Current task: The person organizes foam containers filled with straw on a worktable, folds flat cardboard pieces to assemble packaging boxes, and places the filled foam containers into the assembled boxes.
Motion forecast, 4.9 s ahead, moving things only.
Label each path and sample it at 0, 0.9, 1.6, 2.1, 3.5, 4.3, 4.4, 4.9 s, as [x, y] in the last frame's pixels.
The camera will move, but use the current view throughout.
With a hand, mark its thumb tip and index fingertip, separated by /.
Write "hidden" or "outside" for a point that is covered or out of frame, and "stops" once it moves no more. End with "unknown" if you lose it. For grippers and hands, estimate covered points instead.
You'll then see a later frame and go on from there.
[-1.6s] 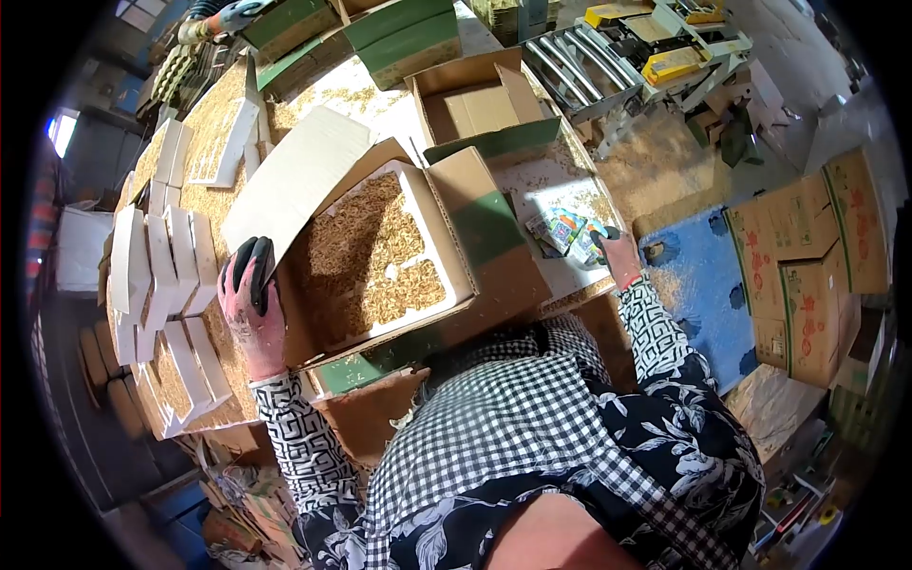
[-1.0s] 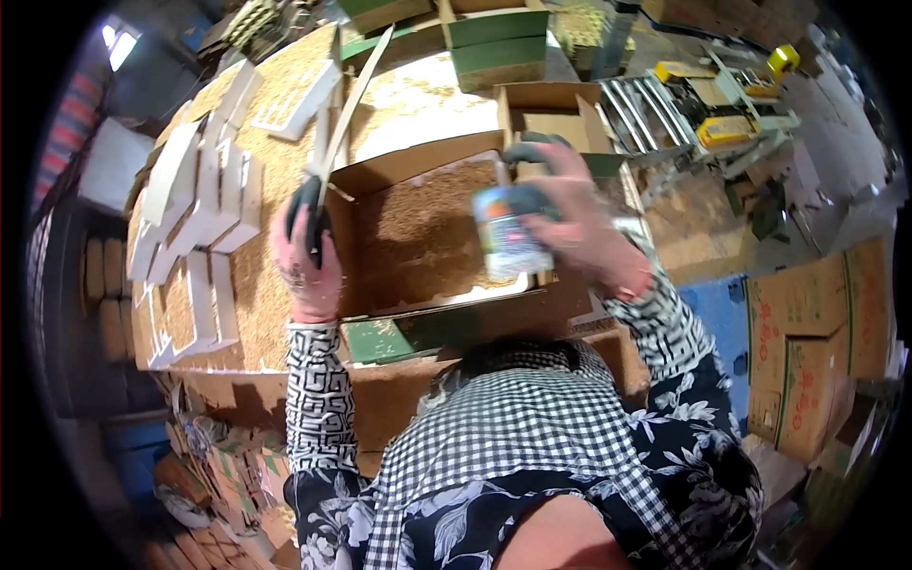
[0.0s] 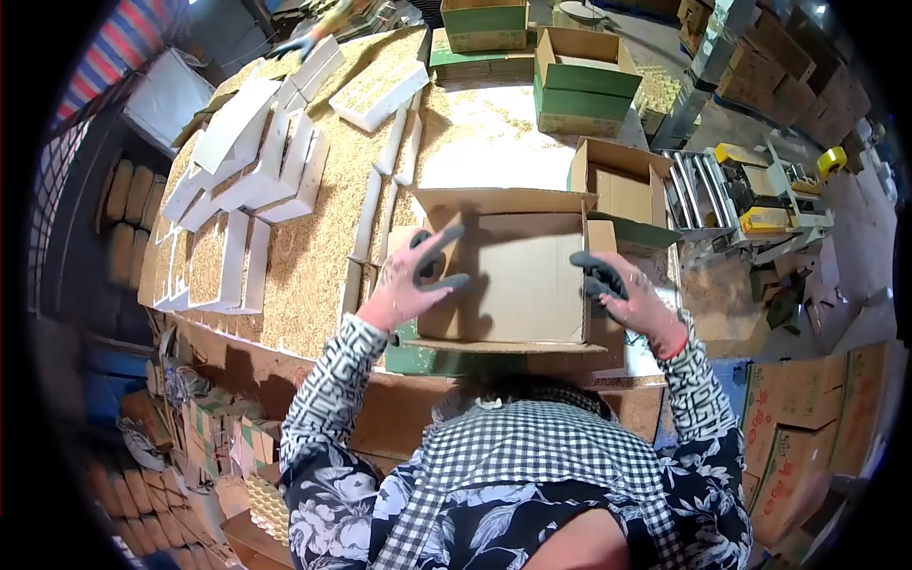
green and brown cardboard box: [502, 274] [492, 277] [663, 168] [624, 181] [632, 164] stops
green and brown cardboard box: [456, 362] [456, 362] [456, 362] [456, 362] [502, 295] [508, 279] [517, 276] [527, 279]
cardboard liner sheet: [513, 278] [496, 273] [682, 176] [617, 185] hidden hidden hidden [643, 177]
left hand: [457, 288]/[463, 235] [461, 267]/[446, 238] [585, 210]/[563, 203] [558, 184]/[560, 193] [448, 337]/[442, 273] [374, 292]/[366, 280] [306, 332]/[290, 353] [284, 346]/[289, 334]
right hand: [597, 295]/[587, 261] [557, 305]/[585, 261] [723, 197]/[716, 193] [674, 202]/[678, 196] [566, 252]/[582, 185] [562, 251]/[576, 187] [568, 255]/[579, 187] [563, 263]/[554, 208]

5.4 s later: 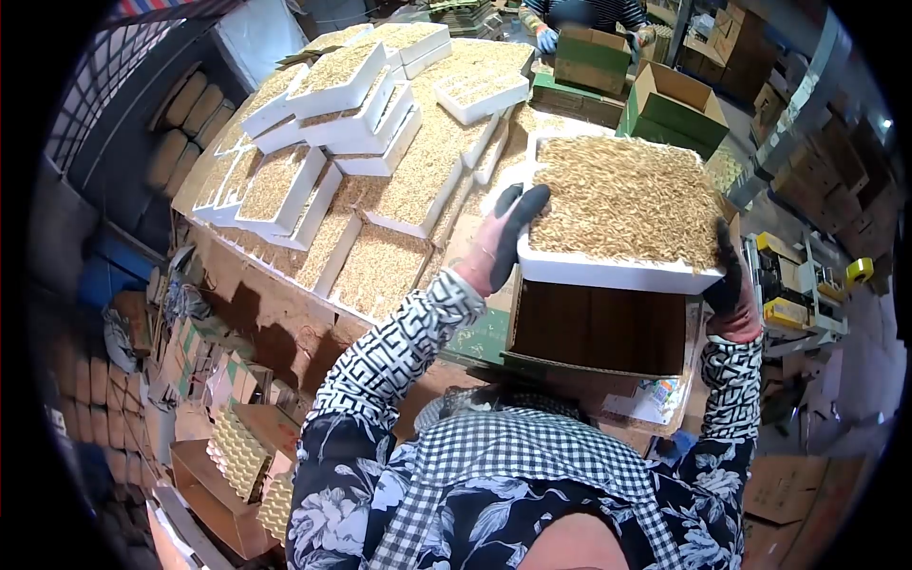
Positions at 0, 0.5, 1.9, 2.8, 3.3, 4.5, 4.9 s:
green and brown cardboard box: [598, 328] [598, 328] [598, 328] [598, 328] [598, 328] [733, 224] [707, 207]
straw-filled foam tray: [621, 211] [587, 282] [581, 303] [581, 303] hidden hidden hidden
cardboard liner sheet: [583, 185] [583, 185] [566, 144] [600, 223] [646, 307] [735, 224] [715, 203]
small colorful packet: hidden hidden [687, 350] [645, 287] hidden hidden hidden
left hand: [529, 206]/[530, 183] [494, 235]/[495, 218] [511, 177]/[517, 158] [537, 272]/[552, 244] [578, 343]/[620, 314] [659, 267]/[662, 236] [565, 214]/[538, 191]
right hand: [706, 255]/[701, 221] [670, 306]/[659, 291] [748, 316]/[758, 305] [662, 305]/[666, 275] [666, 337]/[658, 311] [768, 263]/[756, 256] [771, 291]/[764, 288]

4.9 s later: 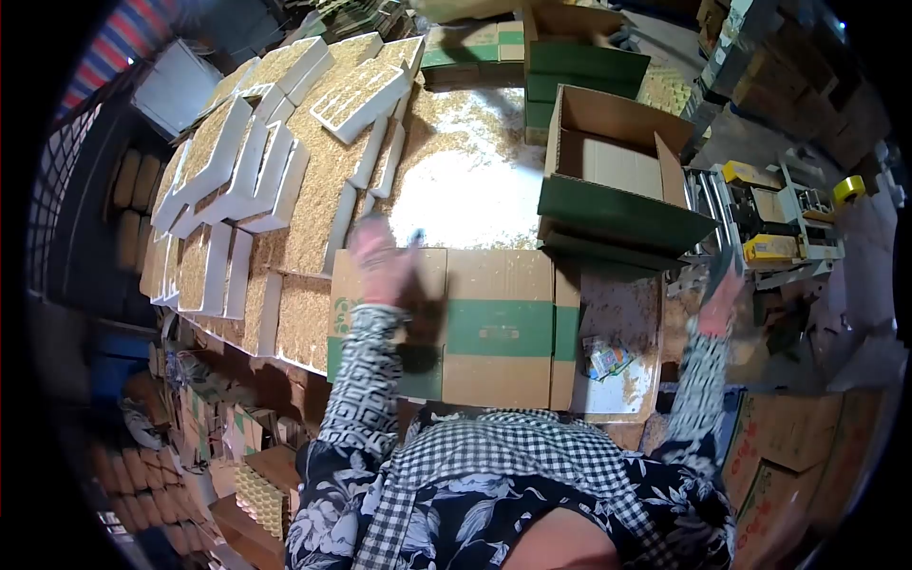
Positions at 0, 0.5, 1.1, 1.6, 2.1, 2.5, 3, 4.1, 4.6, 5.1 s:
green and brown cardboard box: [459, 328] [428, 318] [447, 322] [425, 328] [442, 312] [463, 311] [417, 316] [440, 313] stops
straw-filled foam tray: [200, 268] [200, 268] [200, 268] [200, 268] [200, 268] [192, 263] [226, 303] [376, 307] [480, 330] [468, 314]
bunch of cardboard sheets: hidden hidden [190, 129] [190, 129] [190, 129] [190, 129] [190, 129] [190, 129] [196, 123] [205, 82]
left hand: [420, 237]/[385, 220] [267, 255]/[271, 234] [370, 455]/[388, 404] [327, 352]/[336, 317] [253, 286]/[252, 283] [190, 277]/[198, 295] [217, 368]/[225, 351] [275, 266]/[284, 247] [184, 127]/[189, 107] [185, 110]/[185, 99]
right hand: [730, 252]/[722, 246] [588, 304]/[610, 269] [470, 299]/[494, 232] [501, 410]/[479, 353] [468, 270]/[474, 219] [481, 270]/[494, 221] [415, 300]/[395, 262] [397, 352]/[421, 318] [524, 340]/[547, 313] [510, 329]/[535, 305]

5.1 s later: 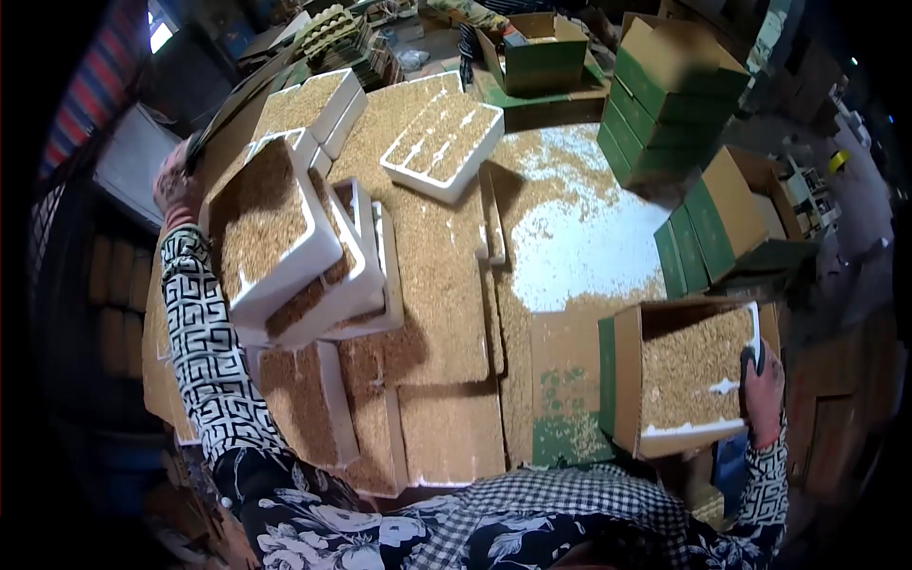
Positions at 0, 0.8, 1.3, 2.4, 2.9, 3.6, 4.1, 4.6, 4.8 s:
green and brown cardboard box: [687, 378] [687, 378] [687, 378] [687, 378] [687, 378] [644, 376] [828, 165] [759, 209] [757, 195]
cardboard liner sheet: hidden [488, 276] [688, 284] [682, 369] [680, 387] [649, 385] [716, 294] [759, 208] hidden
bunch of cardboard sheets: [239, 107] [527, 253] stops
small colorful packet: hidden hidden [726, 358] [750, 337] hidden hidden hidden hidden hidden
left hand: [198, 158]/[196, 140] [456, 337]/[456, 305] [657, 373]/[675, 340] [648, 434]/[662, 423] [661, 442]/[661, 412] [626, 395]/[595, 359] [744, 280]/[727, 242] [736, 286]/[704, 242] [719, 293]/[696, 255]
right hand: [750, 365]/[762, 340] [819, 356]/[835, 338] [736, 351]/[741, 344] [761, 327]/[770, 320] [707, 395]/[707, 377] [687, 385]/[703, 343] [833, 224]/[834, 207] [799, 239]/[795, 219] [824, 226]/[821, 219]

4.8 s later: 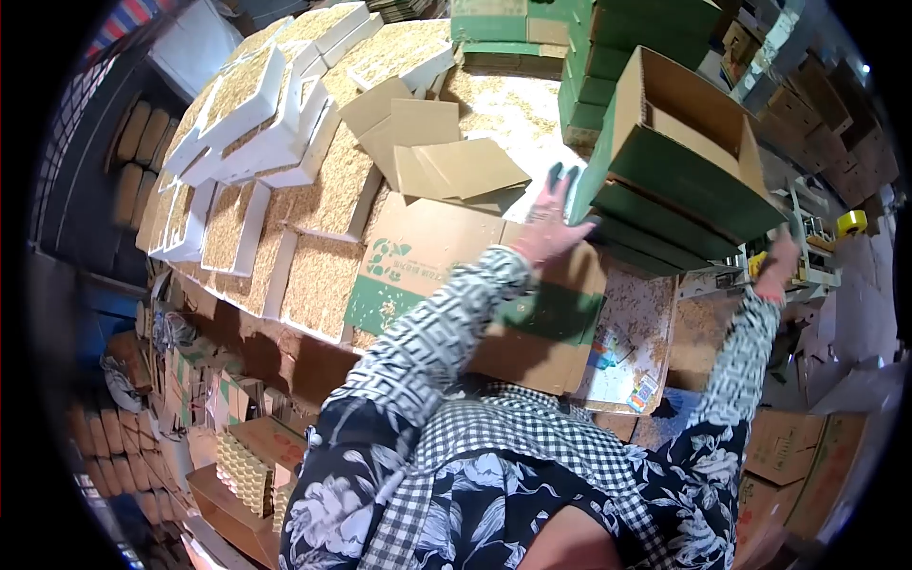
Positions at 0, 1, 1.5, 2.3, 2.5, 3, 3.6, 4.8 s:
green and brown cardboard box: [470, 292] [371, 301] [434, 321] [457, 292] [447, 294] [459, 270] [469, 260] [460, 266]
straw-filled foam tray: [232, 228] [232, 228] [232, 228] [232, 228] [232, 228] [232, 228] [234, 228] [502, 215]
left hand: [582, 219]/[559, 169] [267, 188]/[276, 175] [378, 333]/[360, 270] [362, 289]/[343, 239] [319, 272]/[307, 231] [378, 227]/[371, 206] [225, 260]/[222, 276] [369, 218]/[369, 187]
right hand: [782, 224]/[784, 220] [530, 339]/[556, 296] [519, 341]/[528, 275] [561, 280]/[548, 267] [569, 291]/[558, 279] [574, 238]/[564, 225] [514, 221]/[525, 158] [597, 266]/[592, 220]

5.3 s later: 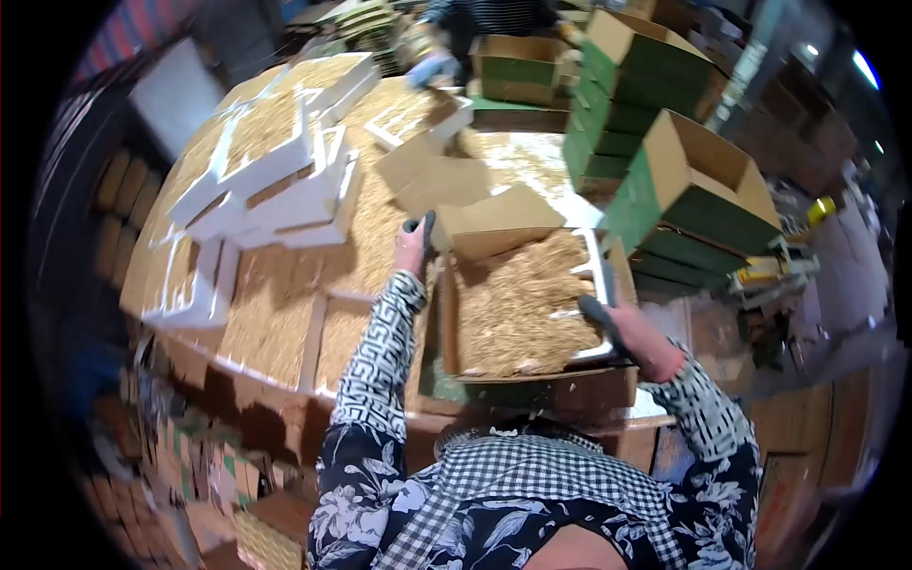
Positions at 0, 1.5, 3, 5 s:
straw-filled foam tray: [527, 302] [542, 317] [542, 317] hidden
cardboard liner sheet: [496, 221] [470, 217] [487, 212] [502, 316]
left hand: [428, 222]/[427, 232] [459, 275]/[458, 250] [470, 292]/[462, 273] [462, 325]/[461, 319]
right hand: [592, 303]/[592, 281] [644, 360]/[652, 359] [562, 351]/[558, 342] [594, 330]/[608, 292]

